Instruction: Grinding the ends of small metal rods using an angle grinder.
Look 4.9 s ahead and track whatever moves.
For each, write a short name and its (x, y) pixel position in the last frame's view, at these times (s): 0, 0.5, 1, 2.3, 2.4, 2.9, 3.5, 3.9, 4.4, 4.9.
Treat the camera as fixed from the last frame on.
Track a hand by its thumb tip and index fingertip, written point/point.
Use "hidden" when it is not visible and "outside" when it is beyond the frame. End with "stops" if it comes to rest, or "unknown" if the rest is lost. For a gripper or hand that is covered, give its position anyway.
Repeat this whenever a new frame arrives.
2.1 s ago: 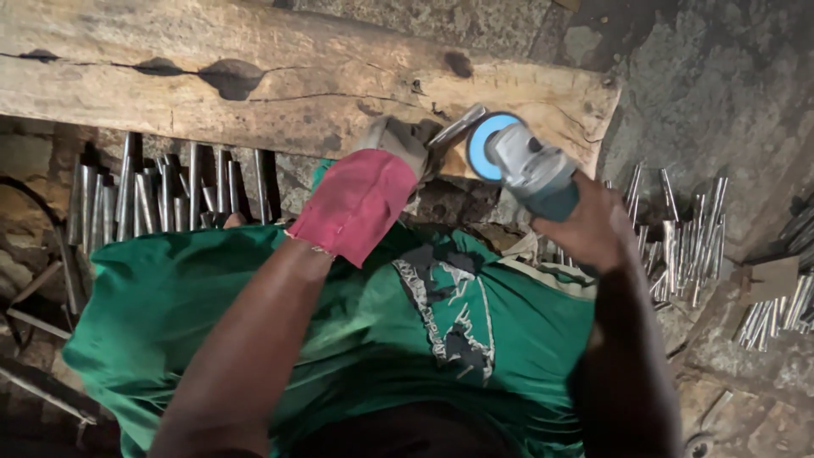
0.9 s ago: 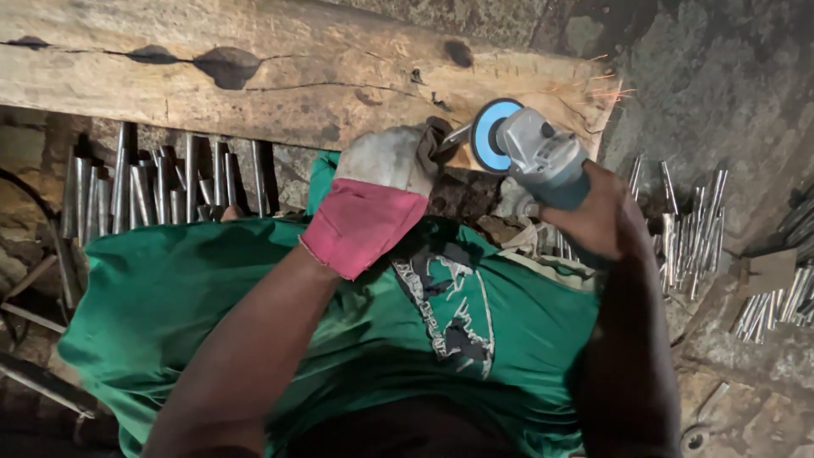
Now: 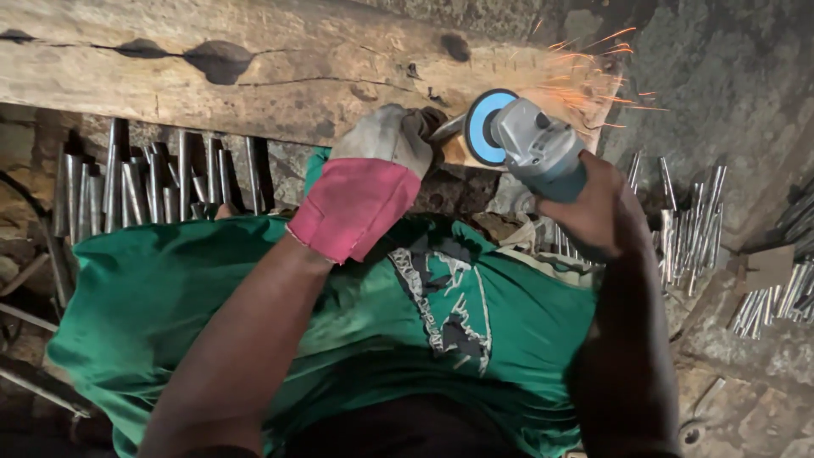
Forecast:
angle grinder with blue disc: (542, 156) (562, 159) (560, 167) (538, 158) (538, 151) (542, 164) (549, 153) (541, 120) (543, 151) (555, 147)
small steel rod: (446, 130) (452, 124) (449, 133) (432, 132) (432, 133) (447, 122) (446, 126) (440, 123) (439, 116) (439, 112)
left hand: (411, 122)/(404, 128) (413, 120)/(406, 132) (414, 148)/(415, 142) (407, 152)/(403, 147) (410, 141)/(405, 144) (406, 129)/(403, 136) (401, 147)/(401, 127) (398, 135)/(397, 121) (410, 121)/(412, 117) (403, 121)/(401, 124)
right hand: (541, 209)/(557, 165) (554, 212)/(583, 170) (556, 219)/(577, 177) (534, 214)/(556, 170) (534, 209)/(557, 163) (540, 219)/(561, 176) (543, 201)/(566, 163) (528, 173)/(562, 134) (540, 202)/(564, 162) (552, 201)/(576, 162)

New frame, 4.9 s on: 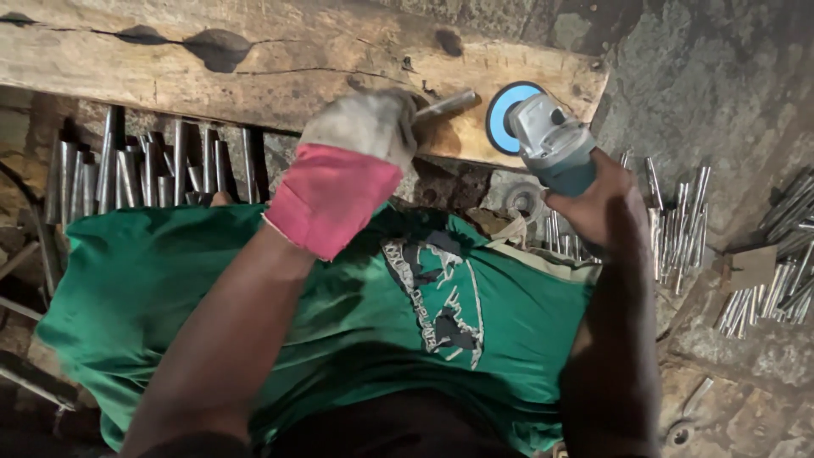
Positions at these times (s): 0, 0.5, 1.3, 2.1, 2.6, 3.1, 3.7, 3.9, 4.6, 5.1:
angle grinder with blue disc: (555, 148) (530, 113) (520, 116) (519, 126) (517, 124) (572, 70) (582, 81) (591, 82) (568, 82) (616, 79)
small steel rod: (441, 108) (446, 120) (438, 122) (436, 115) (434, 82) (348, 22) (354, 41) (371, 34) hidden hidden
left hand: (406, 116)/(404, 120) (404, 141)/(396, 121) (402, 141)/(400, 125) (403, 143)/(399, 130) (399, 117)/(398, 112) (415, 94)/(428, 82) (369, 46)/(378, 40) (374, 42)/(385, 24) (364, 85)/(354, 37) (380, 174)/(371, 169)
right hand: (550, 200)/(574, 163) (519, 170)/(548, 131) (507, 166)/(540, 126) (510, 170)/(539, 129) (514, 176)/(544, 126) (536, 123)/(582, 97) (543, 130)/(589, 100) (548, 130)/(593, 104) (539, 130)/(580, 105) (563, 129)/(599, 106)

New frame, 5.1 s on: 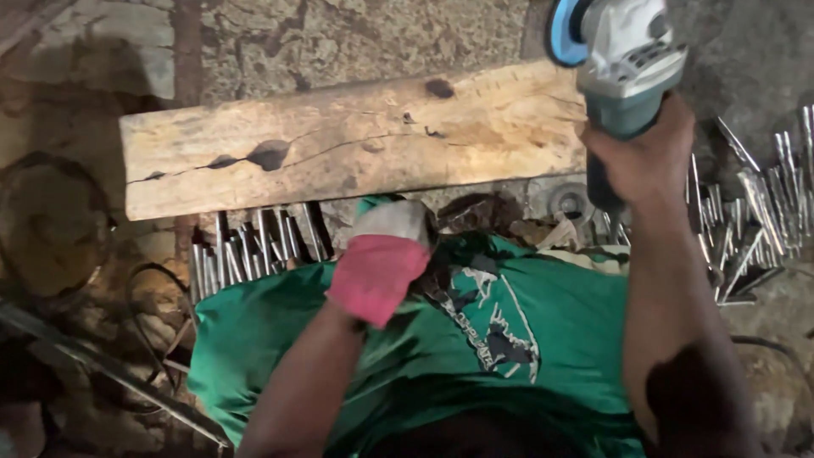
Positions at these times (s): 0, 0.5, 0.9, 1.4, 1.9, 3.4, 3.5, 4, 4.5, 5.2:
angle grinder with blue disc: (628, 70) (608, 81) (620, 76) (619, 82) (605, 102) (531, 140) (545, 131) (556, 140) (566, 149) (575, 143)
small steel rod: hidden hidden (440, 205) (395, 196) (435, 158) (445, 165) (450, 161) (444, 156) (433, 154) (428, 155)
left hand: (425, 225)/(418, 223) (428, 261)/(430, 247) (396, 241)/(401, 239) (311, 261)/(309, 248) (358, 228)/(357, 218) (412, 172)/(416, 168) (421, 170)/(416, 171) (422, 177)/(429, 164) (413, 192)/(410, 178) (406, 199)/(407, 168)
right hand: (587, 135)/(624, 99) (577, 136)/(628, 96) (577, 129)/(614, 95) (583, 135)/(621, 99) (574, 150)/(620, 118) (537, 193)/(568, 143) (549, 185)/(581, 136) (562, 192)/(588, 144) (571, 199)/(584, 158) (585, 194)/(596, 160)

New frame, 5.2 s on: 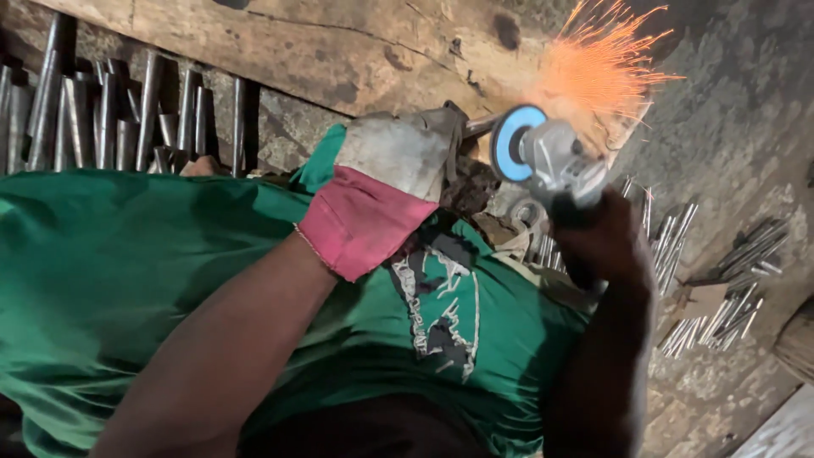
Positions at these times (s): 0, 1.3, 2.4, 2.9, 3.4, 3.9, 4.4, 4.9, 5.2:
angle grinder with blue disc: (566, 174) (573, 159) (556, 152) (553, 169) (551, 168) (562, 128) (571, 138) (574, 132) (563, 126)
small steel rod: (478, 127) (472, 124) (464, 130) (462, 132) (462, 135) (478, 131) (488, 136) (491, 128) (474, 100)
left hand: (420, 165)/(435, 123) (440, 120)/(429, 113) (417, 143)/(421, 145) (427, 147)/(426, 146) (433, 142)/(433, 136) (388, 196)/(394, 183) (414, 180)/(431, 150) (449, 164)/(459, 141) (461, 111)/(462, 77)
right hand: (552, 226)/(569, 198) (553, 212)/(569, 187) (544, 213)/(563, 172) (541, 225)/(558, 183) (539, 226)/(555, 188) (535, 187)/(568, 145) (541, 194)/(578, 156) (542, 187)/(583, 151) (540, 182)/(578, 147)

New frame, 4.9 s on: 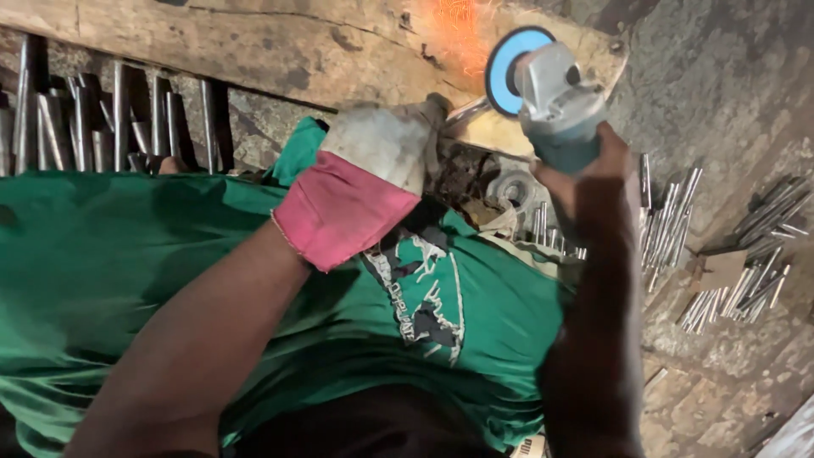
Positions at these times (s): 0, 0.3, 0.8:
angle grinder with blue disc: (560, 112) (548, 107) (620, 64)
small steel rod: (464, 116) (449, 90) (359, 27)
left hand: (425, 156)/(435, 132) (437, 102)/(435, 68) (449, 116)/(465, 101)
right hand: (532, 171)/(573, 131) (529, 166)/(568, 127) (575, 118)/(624, 88)

